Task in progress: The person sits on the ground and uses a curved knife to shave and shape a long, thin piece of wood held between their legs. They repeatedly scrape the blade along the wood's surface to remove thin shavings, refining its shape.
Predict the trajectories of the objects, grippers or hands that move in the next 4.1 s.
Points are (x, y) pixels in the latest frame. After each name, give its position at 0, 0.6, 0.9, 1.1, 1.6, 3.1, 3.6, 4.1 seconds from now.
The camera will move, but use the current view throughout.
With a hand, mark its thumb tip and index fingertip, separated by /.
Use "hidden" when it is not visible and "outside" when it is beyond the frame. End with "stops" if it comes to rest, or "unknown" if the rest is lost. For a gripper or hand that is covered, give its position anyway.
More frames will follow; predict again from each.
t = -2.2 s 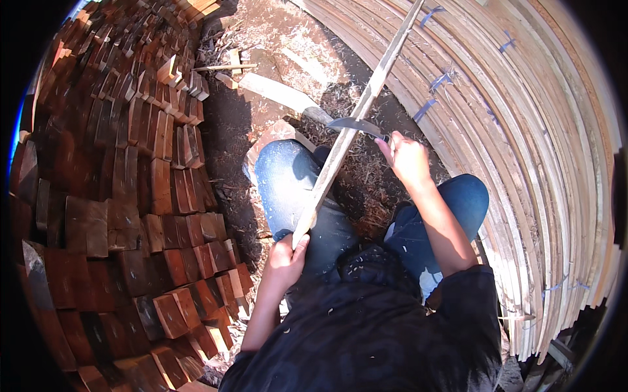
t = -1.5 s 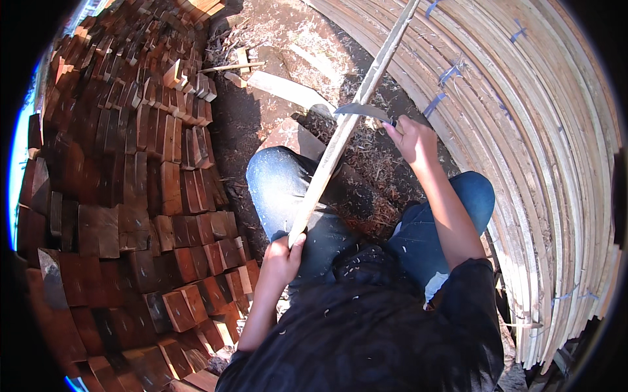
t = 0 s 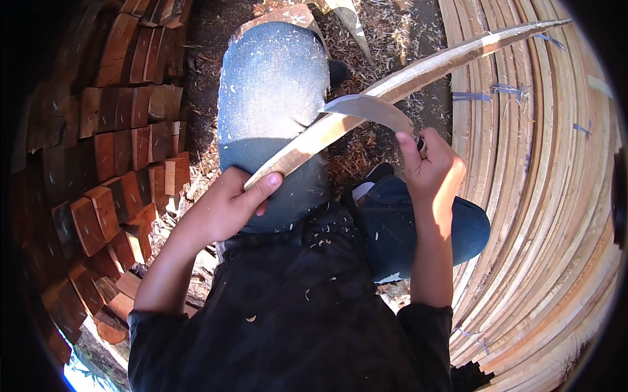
long pointed wooden stick: (392, 88) (390, 95) (394, 95) (391, 93) (389, 98) (407, 85) (407, 88) (403, 85)
curved knife: (383, 112) (443, 83) (432, 95) (445, 76) (455, 87) (504, 74) (497, 62) (391, 102)
left hand: (280, 175)/(253, 213) (292, 177)/(267, 207) (293, 171)/(269, 199) (292, 174)/(270, 200) (292, 177)/(267, 206) (296, 170)/(273, 195) (301, 173)/(273, 200) (298, 166)/(272, 197)
right hand: (394, 132)/(424, 152) (446, 111)/(464, 136) (437, 121)/(458, 145) (448, 98)/(469, 120) (459, 103)/(478, 120) (507, 98)/(507, 121) (499, 85)/(505, 103) (403, 121)/(433, 139)

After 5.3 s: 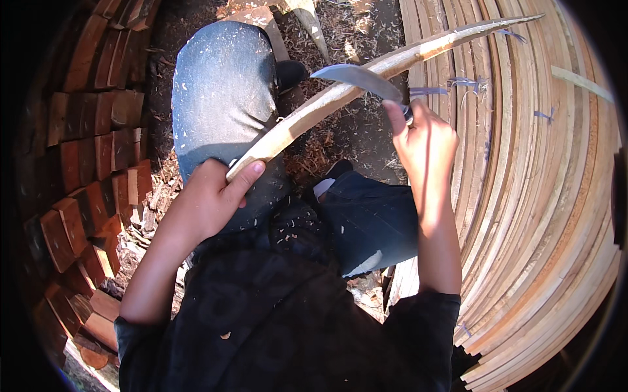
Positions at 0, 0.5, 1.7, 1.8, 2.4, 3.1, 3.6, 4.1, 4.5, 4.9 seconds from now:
long pointed wooden stick: (373, 72) (361, 77) (365, 78) (371, 75) (396, 45) (374, 43) (370, 46) (370, 46) (371, 46) (376, 37)
curved knife: (373, 83) (428, 59) (388, 81) (386, 102) (412, 46) (384, 53) (441, 41) (474, 34) (479, 33) (416, 62)
left hand: (261, 162)/(237, 195) (261, 164)/(234, 197) (257, 168)/(234, 198) (255, 172)/(232, 196) (238, 155)/(211, 165) (235, 154)/(205, 168) (229, 157)/(204, 170) (225, 155)/(197, 173) stops
right hand: (383, 101)/(411, 118) (425, 82)/(447, 104) (388, 103)/(392, 127) (381, 124)/(365, 153) (425, 68)/(434, 95) (396, 72)/(413, 95) (448, 62)/(454, 84) (479, 53)/(481, 77) (483, 51)/(483, 75) (419, 83)/(412, 103)

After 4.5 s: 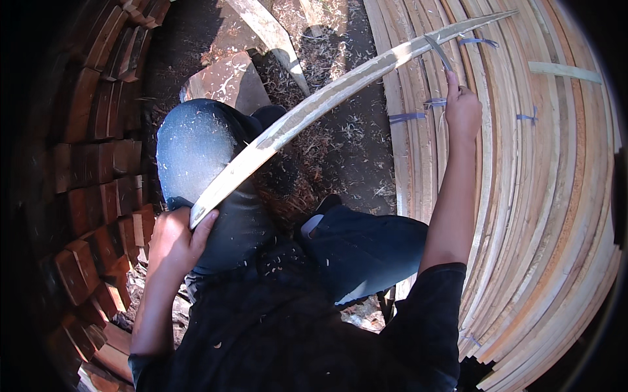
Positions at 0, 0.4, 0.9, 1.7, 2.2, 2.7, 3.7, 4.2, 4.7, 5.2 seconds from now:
long pointed wooden stick: (332, 96) (335, 87) (340, 102) (323, 127) (319, 105) (324, 106) (338, 91) (338, 92) (328, 93) (329, 94)
curved knife: (442, 55) (382, 98) (377, 129) (314, 174) (320, 114) (397, 81) (332, 95) (291, 156) (362, 74) (344, 89)
left hand: (211, 214)/(192, 227) (210, 211)/(192, 224) (190, 260)/(180, 260) (196, 262)/(185, 261) (205, 226)/(191, 227) (209, 226)/(191, 227) (213, 218)/(196, 227) (209, 216)/(186, 231) (209, 215)/(186, 227) (208, 217)/(185, 235)
right hand: (446, 74)/(451, 97) (385, 120)/(383, 139) (375, 145)/(367, 167) (316, 189)/(306, 213) (340, 131)/(359, 146) (403, 100)/(415, 120) (342, 113)/(365, 127) (296, 175)/(299, 185) (371, 97)/(376, 111) (357, 106)/(373, 120)

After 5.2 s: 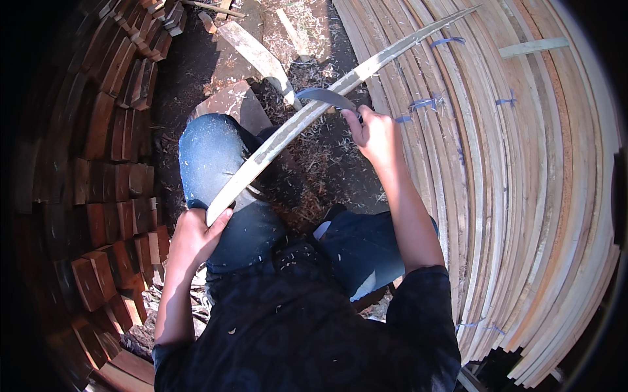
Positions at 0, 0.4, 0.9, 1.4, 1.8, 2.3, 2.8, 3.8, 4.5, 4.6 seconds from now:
long pointed wooden stick: (324, 103) (331, 97) (338, 87) (347, 83) (351, 84) (352, 77) (352, 77) (350, 81) (349, 73) (351, 74)
curved knife: (336, 99) (358, 121) (357, 86) (365, 73) (390, 70) (350, 107) (358, 81) (393, 67) (395, 56) (394, 56)
left hand: (229, 213)/(206, 233) (229, 210)/(210, 226) (227, 205)/(208, 226) (231, 200)/(213, 223) (233, 201)/(212, 222) (230, 200)/(212, 222) (225, 201)/(210, 221) (232, 201)/(214, 223) stops
right hand: (348, 111)/(363, 122) (365, 134)/(366, 152) (362, 102)/(363, 126) (369, 88)/(379, 102) (393, 83)/(395, 101) (358, 118)/(365, 132) (366, 91)/(374, 105) (397, 82)/(402, 98) (399, 70)/(407, 85) (400, 69)/(408, 85)

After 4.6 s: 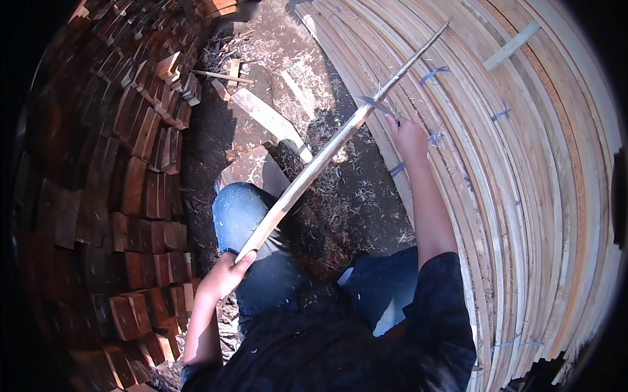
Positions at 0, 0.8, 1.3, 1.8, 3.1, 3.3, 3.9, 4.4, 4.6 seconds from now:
long pointed wooden stick: (343, 134) (338, 143) (328, 168) (334, 206) (307, 243) (304, 242) (302, 245) (301, 246) (298, 251)
curved knife: (380, 107) (378, 132) (342, 230) (339, 252) (336, 228) (332, 226) (328, 226) (322, 232) (333, 224)
left hand: (254, 254)/(245, 270) (255, 256)/(245, 271) (268, 266)/(256, 276) (290, 291)/(284, 292) (270, 298)/(263, 315) stops
right hand: (387, 118)/(398, 130) (382, 147)/(389, 162) (343, 240)/(339, 260) (341, 261)/(342, 277) (338, 240)/(360, 242) (337, 240)/(356, 245) (332, 241)/(352, 244) (324, 246)/(345, 248) (333, 237)/(354, 235)

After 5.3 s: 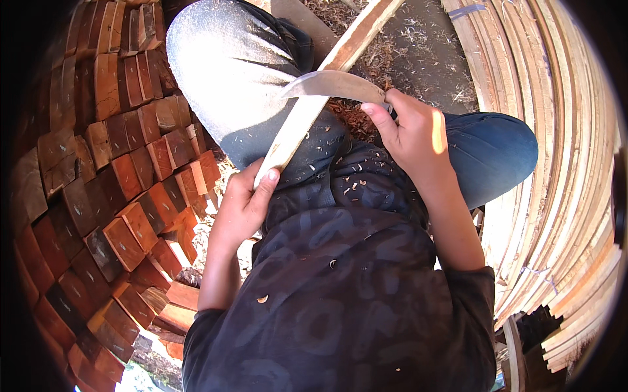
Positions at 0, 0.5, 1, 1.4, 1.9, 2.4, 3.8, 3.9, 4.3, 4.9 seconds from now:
long pointed wooden stick: (324, 80) (326, 74) (321, 80) (330, 73) (327, 73) (336, 68) (333, 67) (339, 67) (324, 70) (322, 64)
curved knife: (345, 86) (393, 15) (345, 63) (386, 38) (368, 42) (401, 8) (390, 25) outside (515, 49) (459, 44)
left hand: (276, 169)/(277, 170) (280, 156)/(271, 166) (282, 152)/(274, 162) (289, 148)/(277, 161) (289, 153)/(278, 159) (291, 153)/(278, 160) (289, 152)/(279, 160) (288, 155)/(278, 162) (280, 155)/(273, 174) (284, 149)/(276, 174)
right hand: (358, 108)/(389, 114) (402, 47)/(430, 64) (355, 82)/(394, 87) (403, 47)/(430, 63) (385, 59)/(413, 79) (404, 31)/(435, 44) (398, 34)/(437, 46) (476, 16)/(486, 48) (512, 63)/(508, 93) (465, 61)/(468, 74)

